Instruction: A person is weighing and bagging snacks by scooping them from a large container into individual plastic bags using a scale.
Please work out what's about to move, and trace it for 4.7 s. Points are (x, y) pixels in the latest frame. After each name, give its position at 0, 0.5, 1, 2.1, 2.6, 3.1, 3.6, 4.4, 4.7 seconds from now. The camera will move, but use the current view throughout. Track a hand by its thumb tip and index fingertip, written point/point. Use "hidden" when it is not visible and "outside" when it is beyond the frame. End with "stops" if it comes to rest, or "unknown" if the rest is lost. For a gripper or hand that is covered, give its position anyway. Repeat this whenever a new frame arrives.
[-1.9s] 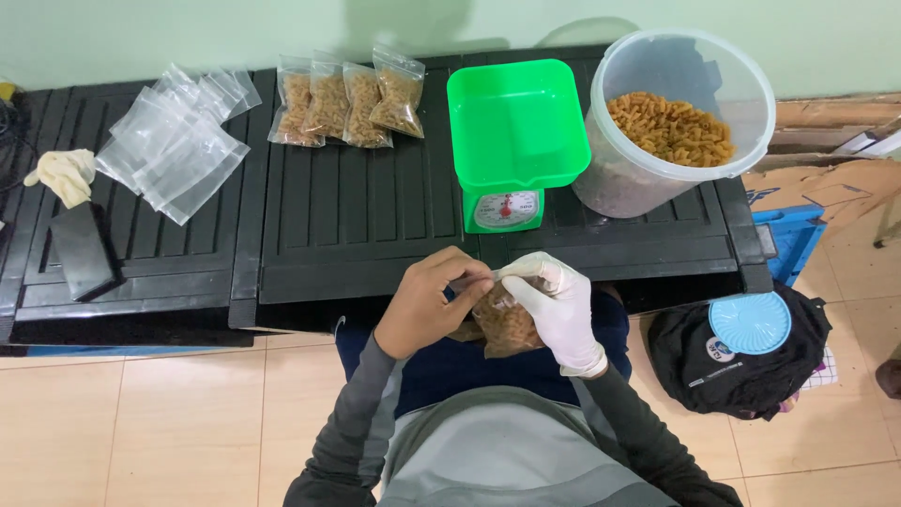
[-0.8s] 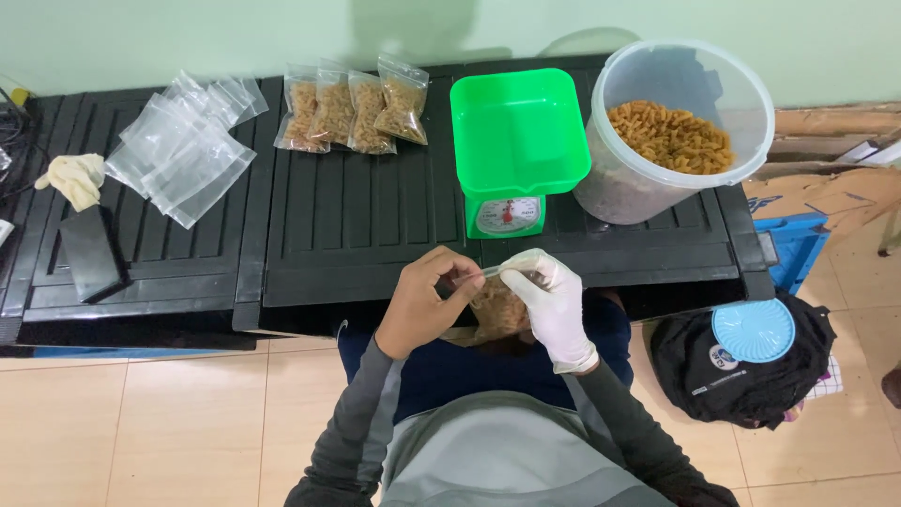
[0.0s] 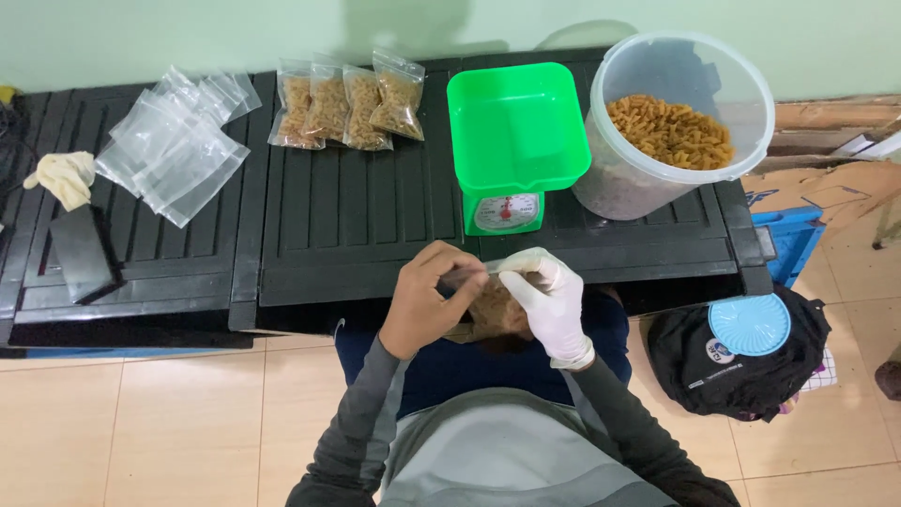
filled clear snack bag: (496, 304) (494, 309) (487, 315) (478, 305) (487, 309) (393, 242) (423, 90) (433, 91) (431, 90)
left hand: (490, 277)/(485, 272) (489, 275)/(487, 277) (489, 283)/(483, 281) (459, 266)/(463, 275) (479, 279)/(479, 285) (355, 213)/(360, 213) (410, 34)/(409, 38) (424, 45)/(408, 33) (437, 46)/(391, 21)
right hand: (501, 273)/(503, 269) (498, 276)/(498, 271) (492, 284)/(493, 281) (487, 279)/(486, 268) (496, 274)/(493, 273) (478, 293)/(467, 283) (513, 281)/(503, 279) (513, 273)/(502, 272) (511, 274)/(501, 270)

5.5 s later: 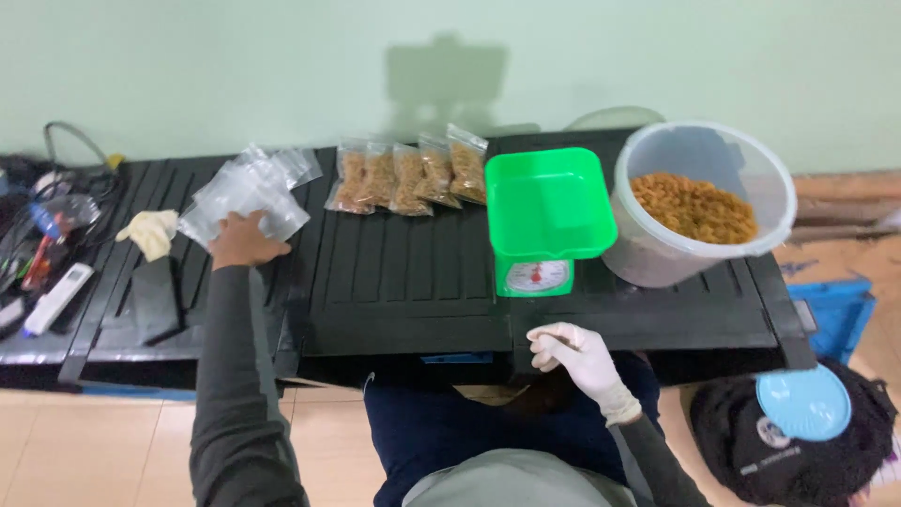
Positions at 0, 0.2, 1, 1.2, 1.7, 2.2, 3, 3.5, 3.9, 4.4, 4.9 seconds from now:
empty clear zip bag: (262, 214) (260, 214) (492, 355) (495, 354) (504, 350) (508, 348) (504, 350) (490, 350) (423, 266) (438, 247) (444, 244)
left hand: (296, 248)/(261, 212) (288, 244)/(250, 206) (502, 384)/(499, 328) (499, 384)/(503, 331) (518, 393)/(520, 323) (530, 372)/(523, 335) (529, 378)/(515, 319) (500, 357)/(482, 340) (434, 282)/(437, 258) (455, 275)/(457, 236) (461, 270)/(461, 235)
right hand: (541, 339)/(531, 335) (534, 338)/(525, 334) (518, 364)/(509, 346) (522, 364)/(509, 351) (525, 359)/(514, 349) (532, 347)/(521, 342) (518, 338)/(516, 337) (530, 362)/(511, 339) (654, 164)/(682, 145) (609, 228)/(637, 196) (620, 231)/(636, 216)

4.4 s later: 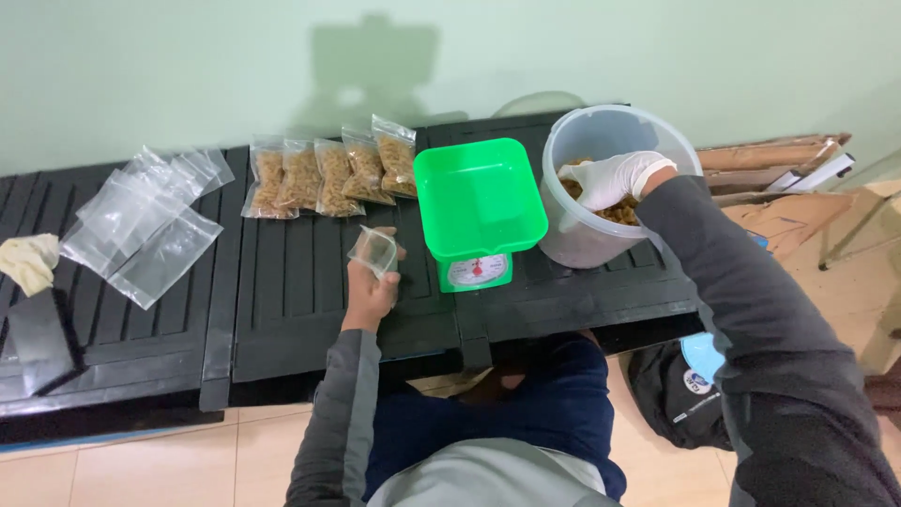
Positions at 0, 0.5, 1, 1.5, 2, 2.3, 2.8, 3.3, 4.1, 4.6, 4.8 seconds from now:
empty clear zip bag: (374, 256) (380, 252) (386, 249) stops
handful of fried snacks: hidden hidden hidden hidden (621, 149) (616, 158) (618, 160) (614, 163) (591, 132) (453, 180) (469, 220)
left hand: (397, 281)/(397, 239) (403, 275)/(400, 237) (407, 276)/(404, 237) stops
right hand: (544, 220)/(568, 183) (556, 218)/(570, 201) (550, 196)/(559, 188) (552, 207)/(559, 200) (594, 166)/(595, 140) (596, 177)/(594, 152) (595, 178)/(591, 157) (592, 179)/(590, 159) (555, 147)/(557, 144) (452, 211)/(453, 200) (445, 209)/(444, 193)

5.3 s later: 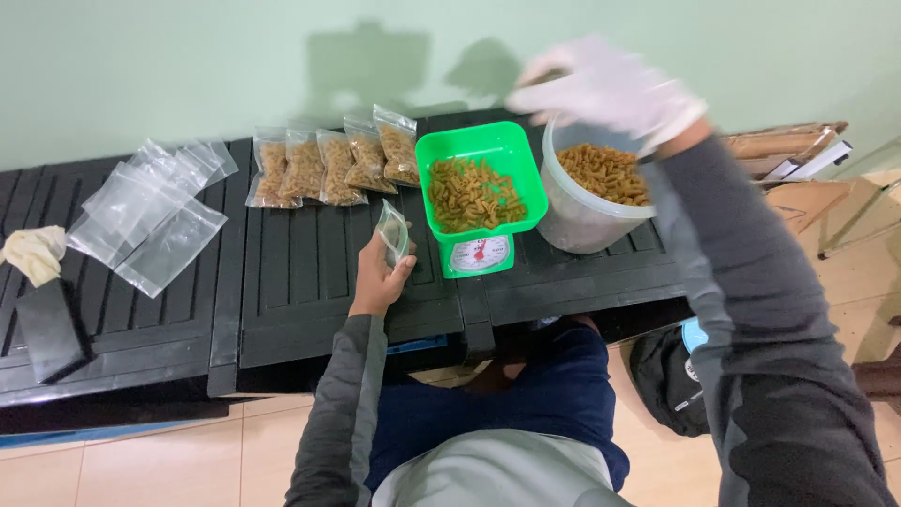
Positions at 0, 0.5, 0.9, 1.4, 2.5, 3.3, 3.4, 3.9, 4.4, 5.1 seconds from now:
empty clear zip bag: (393, 234) (395, 232) (395, 231) (394, 230) (392, 231) (393, 230) (393, 230) (393, 232) (421, 241) (437, 226)
green scale bowl: (480, 180) (480, 180) (480, 180) (480, 180) (480, 180) (480, 180) (480, 180) (480, 180) (478, 177) (502, 179)
handful of fried snacks: hidden hidden hidden (613, 145) (481, 191) hidden hidden hidden hidden hidden
left hand: (417, 256)/(411, 226) (418, 255)/(411, 223) (418, 253)/(409, 220) (414, 256)/(402, 214) (414, 253)/(409, 224) (416, 252)/(409, 221) (417, 253)/(410, 221) (412, 258)/(398, 216) (465, 278)/(422, 227) (464, 264)/(432, 204)
right hand: (498, 106)/(512, 97) (552, 218)/(561, 186) (566, 212)/(572, 190) (592, 149)/(585, 145) (455, 186)/(451, 178) (442, 167)/(452, 164) (450, 155)/(447, 152) (523, 116)/(532, 108) (516, 193)/(515, 202) (558, 201)/(546, 193)

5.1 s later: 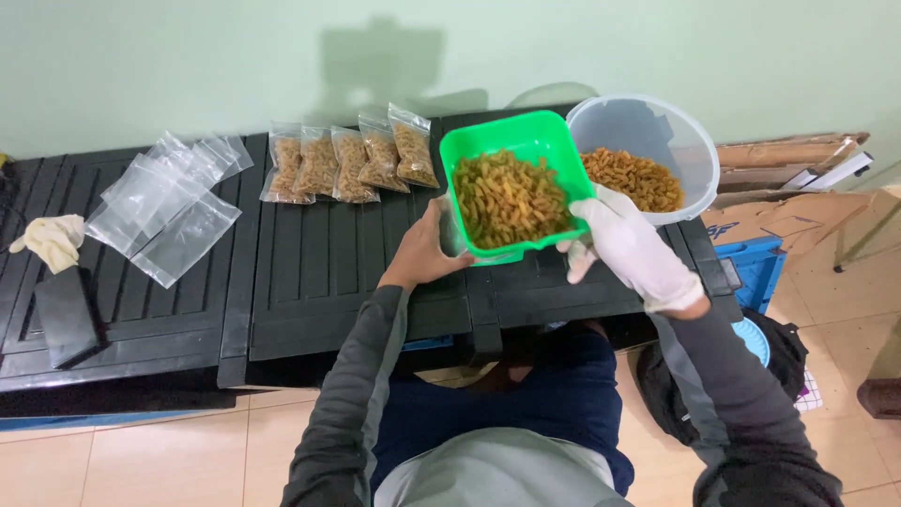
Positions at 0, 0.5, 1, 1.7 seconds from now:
empty clear zip bag: (449, 228) (455, 195) (437, 203) (418, 218)
green scale bowl: (517, 183) (521, 279) (498, 269) (491, 264)
green kitchen scale base: (493, 256) (494, 187) stops
left hand: (475, 267)/(445, 206) (482, 224)/(442, 178) (459, 227)/(436, 201) (445, 238)/(441, 207)
right hand: (573, 208)/(560, 198) (566, 297)/(559, 282) (538, 288)/(534, 274) (555, 249)/(544, 238)

